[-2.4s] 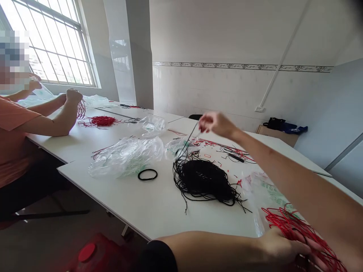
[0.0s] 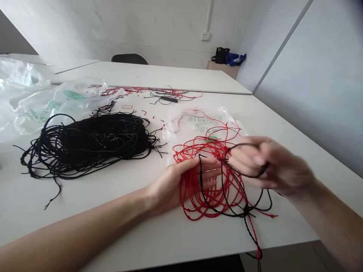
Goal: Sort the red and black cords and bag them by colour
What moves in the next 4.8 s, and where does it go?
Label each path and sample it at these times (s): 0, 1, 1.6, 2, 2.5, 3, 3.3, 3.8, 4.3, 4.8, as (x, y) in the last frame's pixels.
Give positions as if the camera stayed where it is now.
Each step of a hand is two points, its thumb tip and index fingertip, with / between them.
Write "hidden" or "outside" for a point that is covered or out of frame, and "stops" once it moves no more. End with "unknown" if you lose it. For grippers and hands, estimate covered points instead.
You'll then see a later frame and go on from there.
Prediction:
bundle of mostly red cords: (205, 178) (203, 177) (203, 176) (202, 176) (202, 176) (207, 178) (214, 178) stops
black cord loop: (245, 178) (225, 212) (223, 220) (221, 220) (220, 220) (222, 219) (219, 209) (239, 158) (228, 173) (232, 159)
left hand: (200, 160)/(217, 162) (203, 161)/(218, 159) (203, 163)/(214, 154) (199, 155)/(216, 151) (200, 156)/(218, 152) (201, 163)/(212, 171) (203, 164)/(208, 176) (202, 163)/(197, 175) (201, 163)/(196, 170) (200, 161)/(198, 171)
right hand: (252, 151)/(255, 168) (211, 170)/(210, 171) (206, 176)/(202, 184) (203, 180)/(198, 180) (200, 179)/(200, 189) (219, 163)/(216, 152) (222, 151)/(219, 149) (260, 128)/(256, 133) (270, 134)/(265, 133) (265, 129)/(265, 135)

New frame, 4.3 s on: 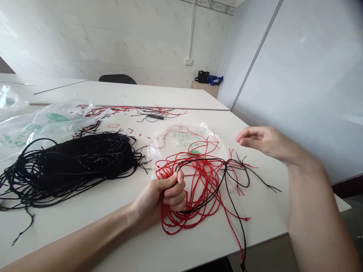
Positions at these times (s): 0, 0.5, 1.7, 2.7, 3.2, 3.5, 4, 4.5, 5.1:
bundle of mostly red cords: (190, 190) (190, 190) (183, 194) (182, 193) (181, 193) (181, 193) (183, 194) stops
black cord loop: (204, 185) (208, 172) (184, 190) (186, 187) (187, 183) (187, 184) (191, 181) (193, 179) (193, 178)
left hand: (182, 178)/(177, 185) (181, 177)/(178, 185) (180, 172)/(192, 161) (180, 173)/(193, 161) (179, 172)/(193, 160) (179, 172)/(193, 162) (180, 173)/(193, 165) (180, 173)/(192, 163) (179, 174)/(193, 165)
right hand: (236, 149)/(235, 148) (232, 145)/(234, 149) (181, 192)/(184, 195) (182, 191)/(182, 194) (179, 191)/(182, 192) (178, 192)/(184, 194) (179, 190)/(180, 188) (176, 192)/(180, 188) (177, 190)/(183, 188)

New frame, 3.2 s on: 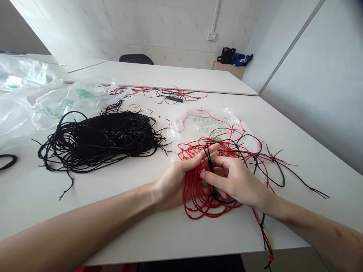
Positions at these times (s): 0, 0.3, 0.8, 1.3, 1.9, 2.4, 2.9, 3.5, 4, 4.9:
bundle of mostly red cords: (204, 178) (204, 178) (206, 178) (207, 178) (208, 178) (210, 181) (210, 181) (225, 184) hidden hidden
black cord loop: (211, 168) (211, 168) (215, 166) (217, 164) (218, 163) (215, 163) (214, 165) hidden hidden hidden
left hand: (204, 155)/(218, 143) (203, 155)/(218, 146) (204, 156)/(217, 149) (205, 156)/(216, 147) (204, 157)/(218, 149) (202, 156)/(221, 152) (203, 152)/(219, 148) (222, 156)/(234, 151) unknown
right hand: (201, 175)/(203, 176) (201, 175)/(205, 178) (201, 173)/(201, 172) (198, 175)/(200, 172) (199, 173)/(203, 172) (200, 173)/(201, 173) (194, 182)/(199, 175) (209, 165)/(206, 165) unknown

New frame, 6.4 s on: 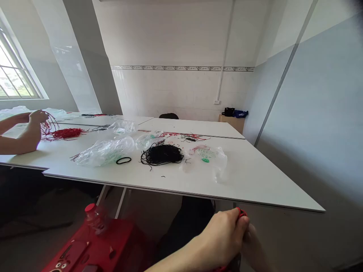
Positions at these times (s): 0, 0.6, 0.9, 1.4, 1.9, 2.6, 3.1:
bundle of mostly red cords: (240, 221) (225, 232) (241, 232) (237, 222) (244, 209) (230, 202) (223, 202)
clear plastic bag with green print: (205, 159) (205, 159) (205, 159) (205, 159) (221, 174) (189, 181) (180, 192)
left hand: (247, 220)/(249, 237) (229, 229)/(236, 250) (199, 194)/(201, 195) (188, 169)/(189, 166) (200, 190)/(201, 190) (213, 220)/(226, 206) (213, 224)/(230, 213)
right hand: (231, 226)/(236, 237) (221, 242)/(223, 245) (234, 239)/(235, 241) (236, 236)/(239, 238) (235, 204)/(232, 203) (213, 188)/(217, 187) (209, 202)/(209, 200)

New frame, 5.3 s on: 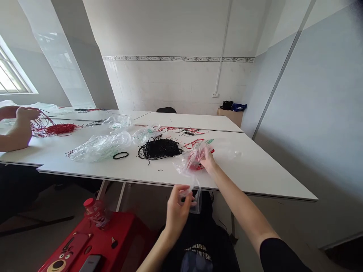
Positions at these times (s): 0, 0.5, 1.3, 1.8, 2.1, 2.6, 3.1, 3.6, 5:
bundle of mostly red cords: (197, 160) (193, 163) (217, 195) (204, 225) (211, 220) (196, 230) (197, 210) (210, 212) (211, 168)
clear plastic bag with green print: (196, 162) (189, 163) (221, 179) (212, 205) (215, 207) (198, 213) (198, 198) (209, 202) (208, 160)
left hand: (192, 194)/(190, 190) (169, 177)/(166, 184) (152, 155)/(148, 152) (172, 144)/(171, 155) (196, 168)/(200, 154) (211, 173)/(210, 177) (210, 165)/(209, 169) (203, 184)/(226, 186) (204, 166)/(202, 157)
right hand: (198, 145)/(195, 144) (212, 170)/(208, 165) (313, 166)/(283, 158) (281, 151)/(277, 161) (261, 160)/(250, 158) (214, 173)/(206, 165) (212, 191)/(209, 190) (214, 177)/(209, 170) (215, 174)/(213, 163)

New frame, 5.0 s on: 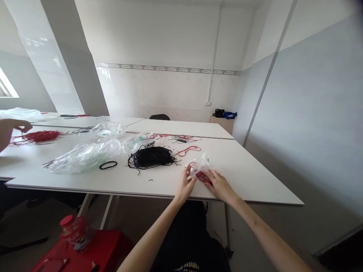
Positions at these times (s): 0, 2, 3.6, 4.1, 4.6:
bundle of mostly red cords: (203, 177) (231, 151) (233, 151) stops
clear plastic bag with green print: (201, 168) (236, 150) stops
left hand: (197, 175)/(194, 165) (204, 198)/(204, 195) (134, 97)/(136, 100) (140, 109)/(139, 112) unknown
right hand: (207, 182)/(205, 170) (230, 160)/(231, 160) (232, 163)/(231, 164) stops

